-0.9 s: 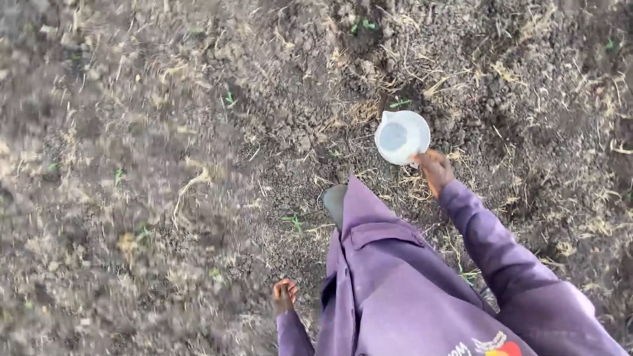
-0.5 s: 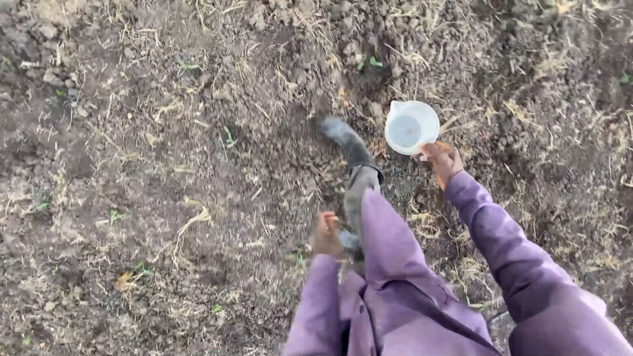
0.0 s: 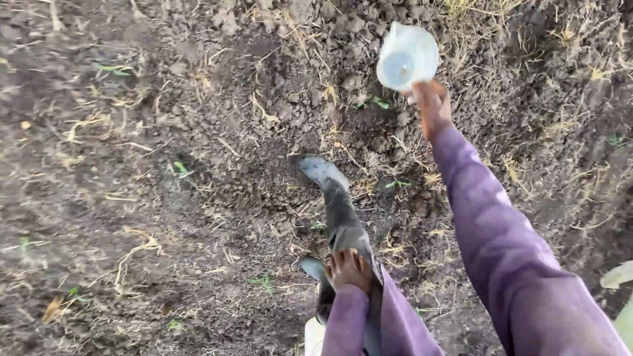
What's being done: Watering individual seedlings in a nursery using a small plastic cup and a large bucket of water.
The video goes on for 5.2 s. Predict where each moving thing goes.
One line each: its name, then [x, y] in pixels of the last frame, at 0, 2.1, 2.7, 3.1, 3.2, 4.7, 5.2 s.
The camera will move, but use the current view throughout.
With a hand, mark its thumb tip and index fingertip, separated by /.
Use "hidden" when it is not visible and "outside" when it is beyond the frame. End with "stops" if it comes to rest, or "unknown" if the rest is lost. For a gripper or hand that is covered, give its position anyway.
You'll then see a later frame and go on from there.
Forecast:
small translucent plastic cup: [408, 57] hidden [344, 145] [337, 148] [319, 148] hidden hidden
left hand: [364, 254]/[350, 250] [357, 222]/[351, 221] [354, 225]/[356, 229] [334, 236]/[345, 228] [331, 253]/[341, 243] outside outside/[369, 355]
right hand: [456, 86]/[431, 72] outside [343, 149]/[364, 137] [345, 148]/[355, 133] [329, 152]/[339, 132] outside unknown

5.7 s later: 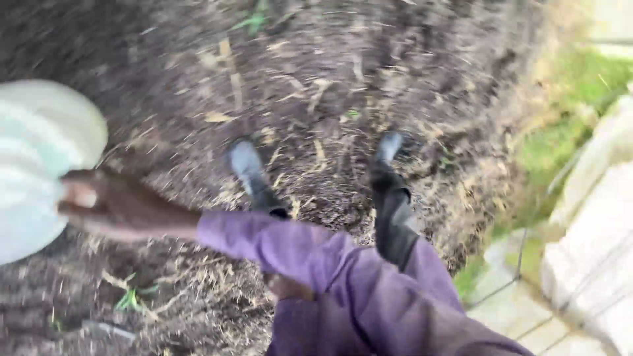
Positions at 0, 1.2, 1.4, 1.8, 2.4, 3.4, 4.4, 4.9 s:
small translucent plastic cup: [25, 203] [506, 121] [513, 120] [497, 132] [444, 125] [391, 127] [280, 148] hidden
right hand: [65, 205]/[57, 179] [510, 125]/[506, 134] [519, 122]/[516, 130] [499, 142]/[490, 143] [449, 137]/[443, 134] [389, 136]/[392, 139] [290, 164]/[292, 156] [60, 258]/[60, 252]

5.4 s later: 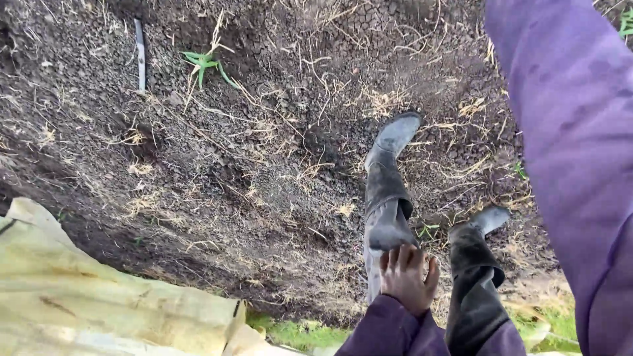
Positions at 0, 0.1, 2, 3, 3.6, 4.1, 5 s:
small translucent plastic cup: hidden hidden [452, 177] [380, 57] outside outside outside
left hand: [433, 262]/[424, 262] [434, 264]/[423, 264] [423, 286]/[416, 280] [351, 235]/[347, 234] [320, 204]/[321, 200] [287, 165]/[288, 165] [275, 143]/[277, 143]
right hand: outside/[345, 4] outside/[356, 1] [471, 206]/[450, 190] [388, 69]/[389, 80] outside/[570, 12] outside outside

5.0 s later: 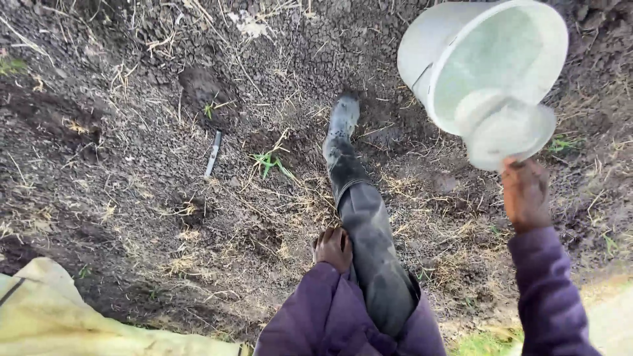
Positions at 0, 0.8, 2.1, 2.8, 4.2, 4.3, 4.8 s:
small translucent plastic cup: [506, 132] [359, 91] outside outside hidden hidden [465, 92]
left hand: [346, 239]/[345, 237] [347, 233]/[343, 232] [170, 97]/[176, 96] [145, 66]/[155, 65] [208, 132]/[196, 133] [209, 135]/[197, 136] [214, 136]/[202, 134]
right hand: [506, 157]/[500, 139] [365, 108]/[369, 119] outside outside [475, 93]/[474, 120] [467, 85]/[468, 110] [469, 102]/[469, 116]

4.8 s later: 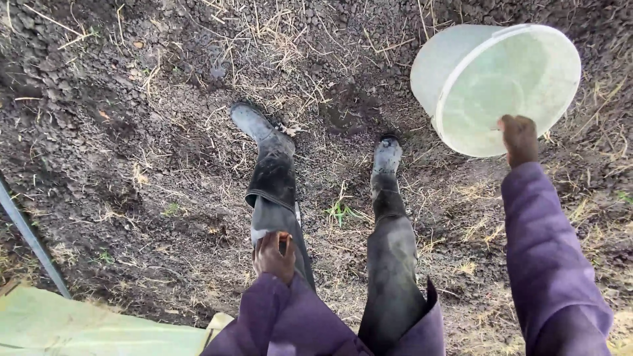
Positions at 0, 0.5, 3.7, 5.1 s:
small translucent plastic cup: [492, 111] [476, 115] outside hidden
left hand: [291, 238]/[285, 237] [279, 231]/[274, 228] outside [254, 178]/[255, 173]
right hand: [501, 117]/[505, 132] [495, 143]/[485, 153] outside [477, 113]/[471, 136]

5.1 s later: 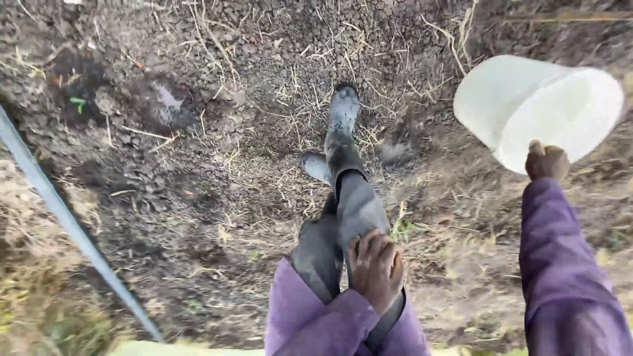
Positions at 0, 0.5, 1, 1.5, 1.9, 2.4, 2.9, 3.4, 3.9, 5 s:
small translucent plastic cup: hidden hidden [527, 150] [464, 83] outside outside [166, 5] outside [196, 12] [357, 72]
left hand: [397, 255]/[397, 252] [409, 231]/[415, 231] [400, 228]/[400, 225] [218, 191]/[215, 169] [182, 164]/[183, 155] [129, 133]/[124, 127] [123, 134]/[120, 128] [118, 136]/[113, 129] [129, 147]/[126, 140] [212, 177]/[212, 164]
right hand: [533, 141]/[531, 162] [496, 141]/[496, 151] [518, 173]/[520, 172] [471, 115]/[463, 114] [192, 5]/outside outside [171, 11]/[191, 13] outside/[184, 6] [196, 22]/[218, 45] [352, 86]/[354, 91]

